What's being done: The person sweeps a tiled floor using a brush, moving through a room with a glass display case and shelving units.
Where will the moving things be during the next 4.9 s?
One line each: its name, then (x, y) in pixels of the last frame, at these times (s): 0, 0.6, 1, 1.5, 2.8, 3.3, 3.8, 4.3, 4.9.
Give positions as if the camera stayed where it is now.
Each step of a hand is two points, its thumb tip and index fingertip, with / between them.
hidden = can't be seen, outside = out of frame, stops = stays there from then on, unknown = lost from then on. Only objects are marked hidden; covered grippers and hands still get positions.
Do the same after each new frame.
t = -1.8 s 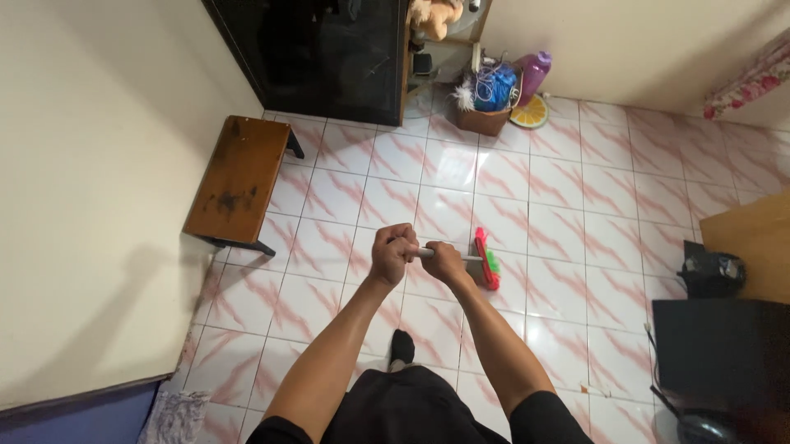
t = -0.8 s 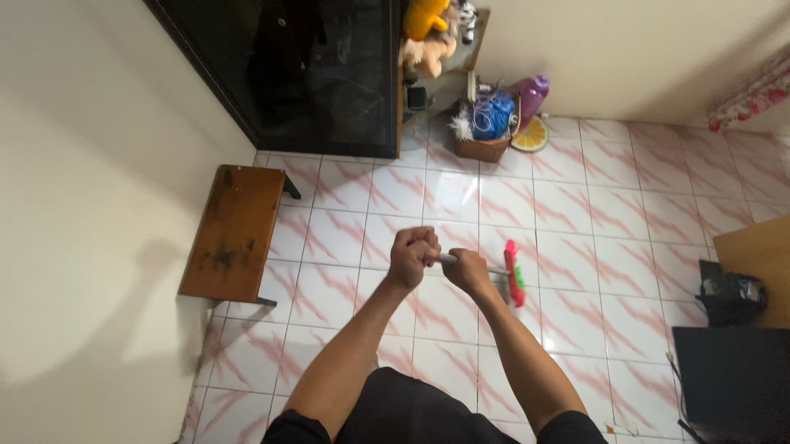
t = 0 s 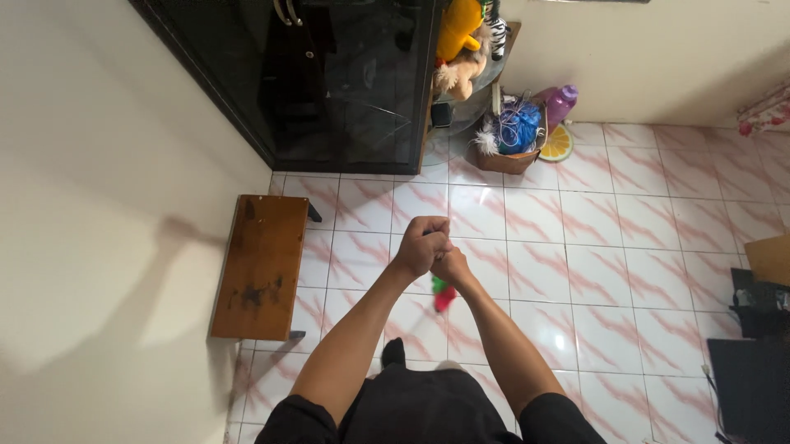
red and green broom with grey handle: (442, 292) (418, 253) (438, 228) (545, 202) (604, 283) (602, 245) (588, 214) (680, 169) (561, 290)
left hand: (441, 245)/(431, 248) (452, 199)/(434, 205) (477, 175)/(463, 176) (500, 136)/(492, 139) (668, 285)/(628, 269) (770, 202)/(722, 201) (717, 204)/(686, 194) (734, 180)/(703, 173) (642, 257)/(618, 245)
right hand: (425, 259)/(429, 256) (405, 225)/(406, 224) (431, 203)/(437, 194) (485, 185)/(490, 193) (576, 270)/(571, 266) (617, 240)/(609, 245) (594, 222)/(587, 224) (649, 208)/(641, 205) (561, 270)/(554, 273)

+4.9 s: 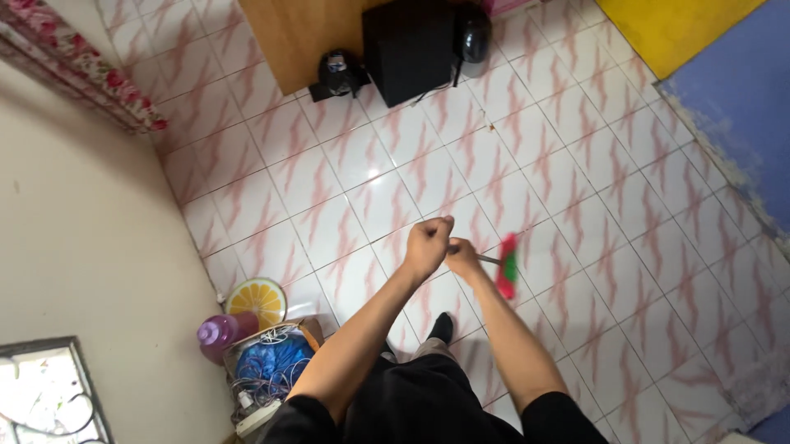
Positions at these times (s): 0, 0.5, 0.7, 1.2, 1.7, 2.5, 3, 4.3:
red and green broom with grey handle: (499, 263) (389, 212) (434, 197) (587, 232) (470, 235) (588, 198) (500, 204) (545, 162)
left hand: (450, 217)/(446, 243) (468, 197)/(454, 224) (528, 192)/(498, 214) (563, 207)/(556, 226) (514, 168)/(499, 198) (565, 165)/(553, 184) (553, 137)/(539, 159) (593, 87)/(584, 104)
right hand: (436, 248)/(439, 251) (385, 223)/(389, 228) (451, 192)/(440, 199) (518, 228)/(522, 233) (428, 212)/(428, 214) (522, 202)/(520, 200) (463, 189)/(460, 184) (496, 161)/(493, 154)

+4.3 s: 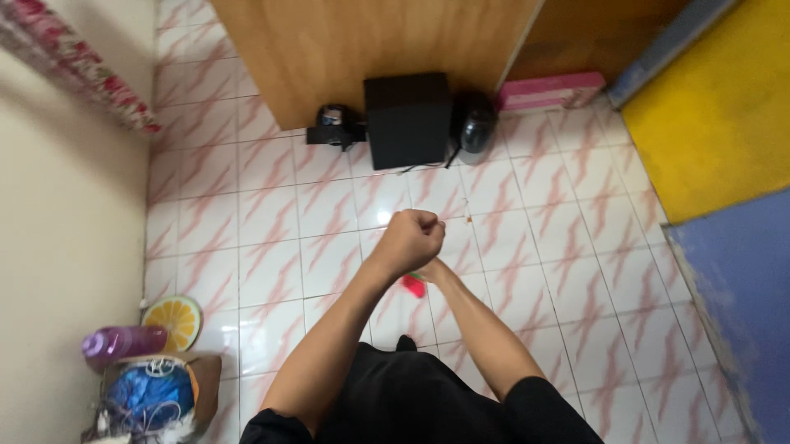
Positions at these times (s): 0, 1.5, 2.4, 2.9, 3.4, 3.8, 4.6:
red and green broom with grey handle: (413, 282) (382, 187) (509, 157) (436, 132) (499, 149) (418, 160) (385, 216)
left hand: (439, 227)/(427, 242) (449, 152)/(438, 173) (488, 141)/(477, 161) (498, 100)/(484, 126) (449, 110)/(451, 138) (407, 123)/(405, 147) (335, 112)/(342, 130)
right hand: (394, 258)/(394, 251) (392, 196)/(397, 198) (457, 188)/(457, 185) (424, 165)/(420, 162) (438, 175)/(441, 179) (384, 188)/(385, 187) (350, 196)/(356, 198)

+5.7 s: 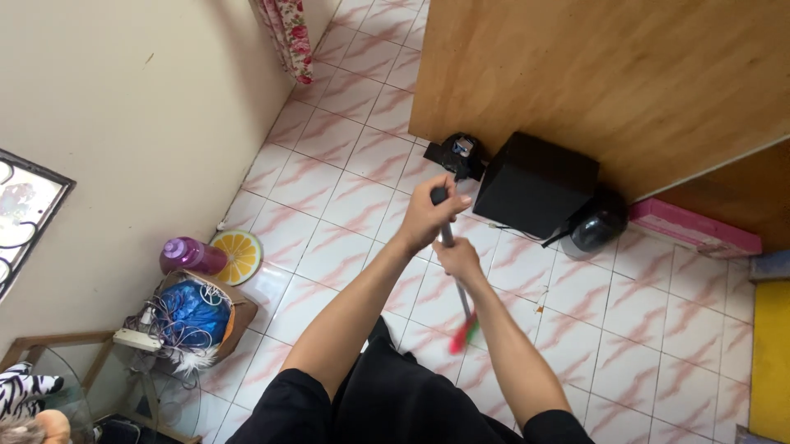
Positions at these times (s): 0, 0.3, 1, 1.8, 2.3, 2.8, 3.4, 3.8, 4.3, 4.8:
red and green broom with grey handle: (464, 303) (435, 325) (343, 283) (278, 192) (307, 329) (285, 345) (194, 298) (193, 273) (228, 188) (128, 164)
left hand: (469, 199)/(448, 205) (444, 225)/(415, 239) (384, 192)/(349, 204) (292, 214)/(268, 221) (304, 208)/(283, 221) (294, 286)/(264, 289) (160, 218)/(174, 215) (203, 170)/(189, 189) (187, 152)/(162, 160) (81, 74)/(85, 78)
right hand: (434, 243)/(441, 259) (408, 256)/(409, 267) (343, 230)/(343, 235) (303, 207)/(307, 215) (308, 263)/(320, 271) (301, 284)/(307, 275) (247, 238)/(249, 241) (232, 215)/(234, 214) (233, 176)/(240, 178) (185, 155)/(183, 155)

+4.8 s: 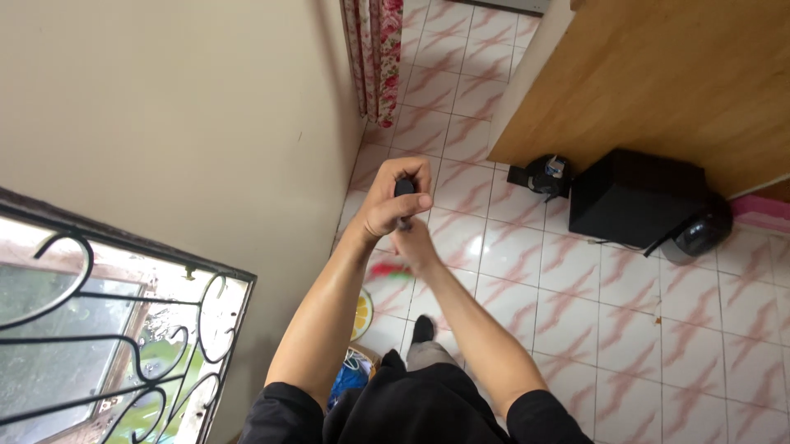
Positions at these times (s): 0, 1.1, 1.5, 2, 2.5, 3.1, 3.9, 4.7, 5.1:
red and green broom with grey handle: (395, 265) (422, 170) (439, 180) (402, 54) (490, 190) (474, 130) (525, 157) (490, 93) (446, 60)
left hand: (428, 202)/(410, 200) (437, 70)/(426, 84) (447, 64)/(432, 83) (435, 66)/(424, 76) (484, 83)/(475, 90) (501, 101)/(483, 113) (490, 126)/(478, 140) (462, 46)/(450, 56) (461, 10)/(441, 15)
right hand: (395, 231)/(391, 231) (415, 146)/(409, 144) (425, 144)/(421, 148) (422, 98)/(414, 101) (466, 155)/(471, 164) (459, 139)/(463, 141) (468, 176)/(470, 177) (451, 130)/(452, 132) (438, 85)/(440, 87)

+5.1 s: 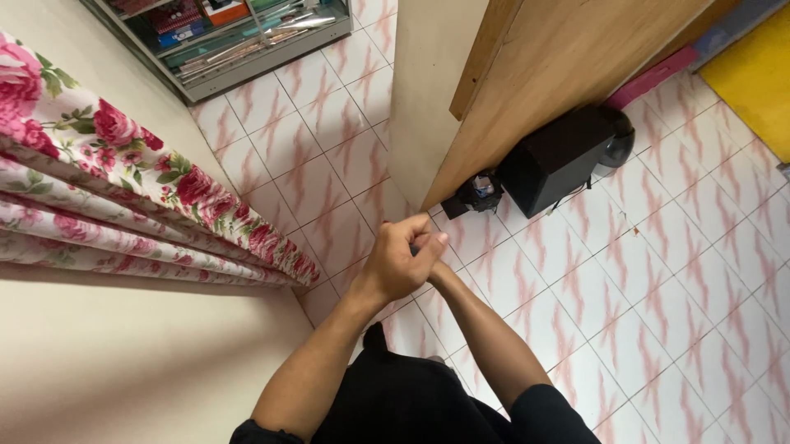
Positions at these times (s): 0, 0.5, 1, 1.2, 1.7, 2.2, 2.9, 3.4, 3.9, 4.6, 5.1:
red and green broom with grey handle: (413, 248) (450, 303) (335, 218) (342, 219) (530, 350) (456, 302) (617, 355) (492, 299) (468, 266) (400, 283) (331, 175)
left hand: (444, 238)/(415, 251) (420, 217)/(413, 240) (403, 231)/(393, 243) (414, 225)/(396, 240) (476, 292)/(463, 309) (536, 346)/(517, 354) (589, 353)/(566, 359) (513, 282)/(496, 287) (499, 281)/(483, 266) (448, 223)/(422, 225) (421, 177)/(401, 182)
right hand: (394, 246)/(394, 243) (408, 266)/(402, 265) (365, 223)/(357, 226) (378, 211)/(369, 218) (456, 306)/(454, 308) (436, 306)/(440, 311) (536, 325)/(546, 329) (443, 278)/(449, 277) (443, 253)/(450, 241) (389, 244)/(393, 238) (403, 172)/(395, 175)

